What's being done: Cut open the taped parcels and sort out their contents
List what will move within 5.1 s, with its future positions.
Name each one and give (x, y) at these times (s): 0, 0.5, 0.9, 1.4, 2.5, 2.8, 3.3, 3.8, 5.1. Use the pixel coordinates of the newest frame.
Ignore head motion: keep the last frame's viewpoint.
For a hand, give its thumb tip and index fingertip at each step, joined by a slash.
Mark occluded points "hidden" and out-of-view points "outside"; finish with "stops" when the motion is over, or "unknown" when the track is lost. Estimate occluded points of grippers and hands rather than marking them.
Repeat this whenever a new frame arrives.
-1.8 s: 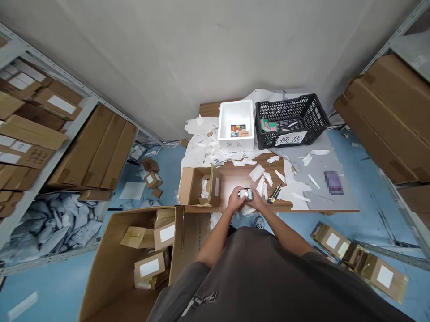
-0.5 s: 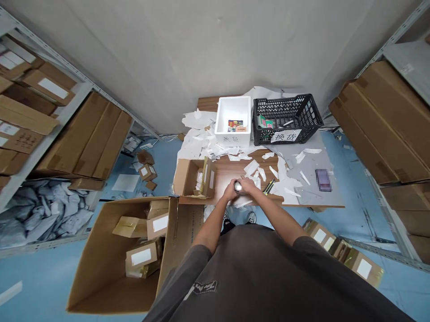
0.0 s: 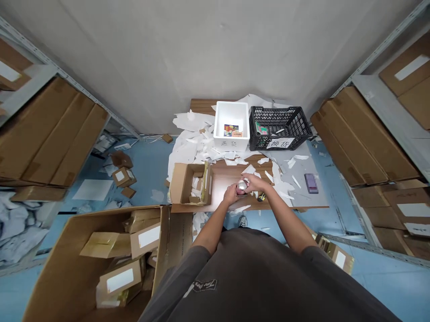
pink bottle with silver end: (242, 186) (245, 175) (252, 170) (255, 167) (259, 163) (255, 165) (255, 165) (253, 167) (245, 180)
left hand: (244, 197)/(239, 186) (244, 188)/(241, 171) (251, 187)/(243, 165) (256, 187)/(248, 166) (260, 187)/(250, 159) (260, 189)/(248, 157) (260, 188)/(246, 157) (257, 188)/(244, 159) (247, 185)/(244, 172)
right hand: (245, 192)/(240, 182) (250, 167)/(253, 162) (248, 176)/(260, 157) (251, 179)/(261, 154) (254, 179)/(266, 152) (253, 180)/(262, 153) (252, 180)/(263, 154) (250, 182)/(259, 157) (246, 183)/(246, 185)

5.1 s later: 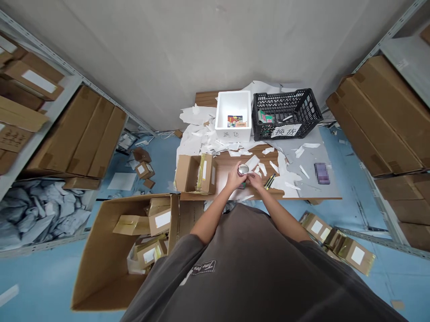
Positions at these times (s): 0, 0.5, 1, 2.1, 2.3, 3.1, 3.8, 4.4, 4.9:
pink bottle with silver end: (243, 170) (243, 180) hidden hidden hidden hidden hidden hidden hidden
green product box: (247, 179) (244, 182) (239, 182) (241, 183) (239, 182) (237, 163) (277, 115) (275, 116) (279, 115)
left hand: (245, 175)/(242, 162) (243, 185)/(243, 172) (236, 181)/(234, 176) (235, 186)/(231, 177) (236, 189)/(232, 176) (237, 168)/(230, 157) (285, 115)/(278, 109) (267, 122)/(262, 115) (194, 169)/(191, 161)

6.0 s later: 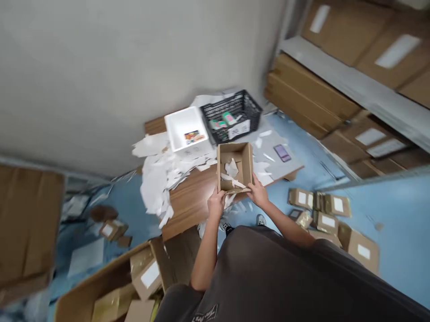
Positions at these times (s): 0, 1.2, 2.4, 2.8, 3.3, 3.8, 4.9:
open small cardboard box: (234, 167) (322, 170) hidden hidden hidden hidden hidden
small taped parcel with white label: (148, 277) (148, 277) (154, 279) (170, 263) (169, 263) (150, 303) (222, 191)
left hand: (226, 194)/(227, 195) (292, 189)/(291, 177) (168, 298)/(149, 293) (167, 267)/(158, 259) (174, 275)/(155, 269) (162, 313)/(133, 316) (222, 202)/(213, 189)
right hand: (247, 192)/(247, 190) (316, 189)/(318, 178) (169, 278)/(150, 270) (178, 270)/(163, 255) (179, 266)/(160, 260) (164, 291)/(134, 307) (231, 200)/(222, 184)

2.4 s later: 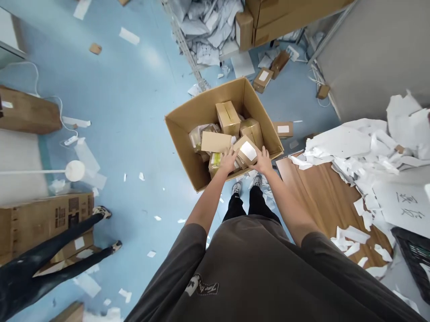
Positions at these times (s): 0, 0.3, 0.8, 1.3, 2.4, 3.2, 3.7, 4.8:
small taped parcel with white label: (247, 150) (247, 153) (246, 152) (236, 155) (324, 226) (336, 216) (348, 223) (339, 216)
left hand: (234, 167)/(239, 150) (246, 153)/(252, 143) (240, 160)/(245, 141) (231, 169)/(233, 146) (315, 228)/(331, 218) (317, 224)/(332, 214) (357, 223)/(362, 211) (320, 223)/(336, 211)
right hand: (248, 168)/(255, 148) (244, 164)/(253, 146) (244, 162)/(249, 143) (245, 169)/(238, 146) (314, 237)/(335, 229) (324, 229)/(339, 223) (371, 235)/(370, 231) (328, 235)/(340, 224)

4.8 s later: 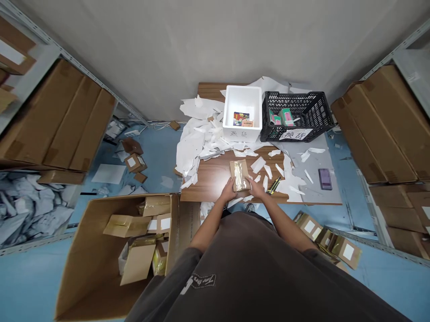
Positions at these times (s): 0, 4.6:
left hand: (238, 192)/(235, 176) (241, 188)/(237, 167)

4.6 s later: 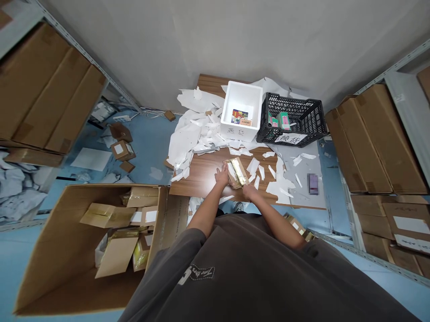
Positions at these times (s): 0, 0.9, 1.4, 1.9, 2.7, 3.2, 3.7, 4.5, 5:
small taped parcel with white label: (236, 173) (230, 179) (228, 178) (228, 179) (228, 179) (227, 179) (227, 178) stops
yellow and black utility knife: hidden (250, 175) (248, 173) (251, 172) (247, 189) (250, 185) (246, 184) (256, 183) (240, 161)
left hand: (233, 186)/(230, 164) (236, 193)/(225, 178) (234, 189)/(235, 180) (234, 189)/(235, 180) (233, 189)/(235, 180) (234, 182)/(233, 168) (234, 179)/(234, 170) (235, 178)/(234, 169) (224, 186)/(220, 177)

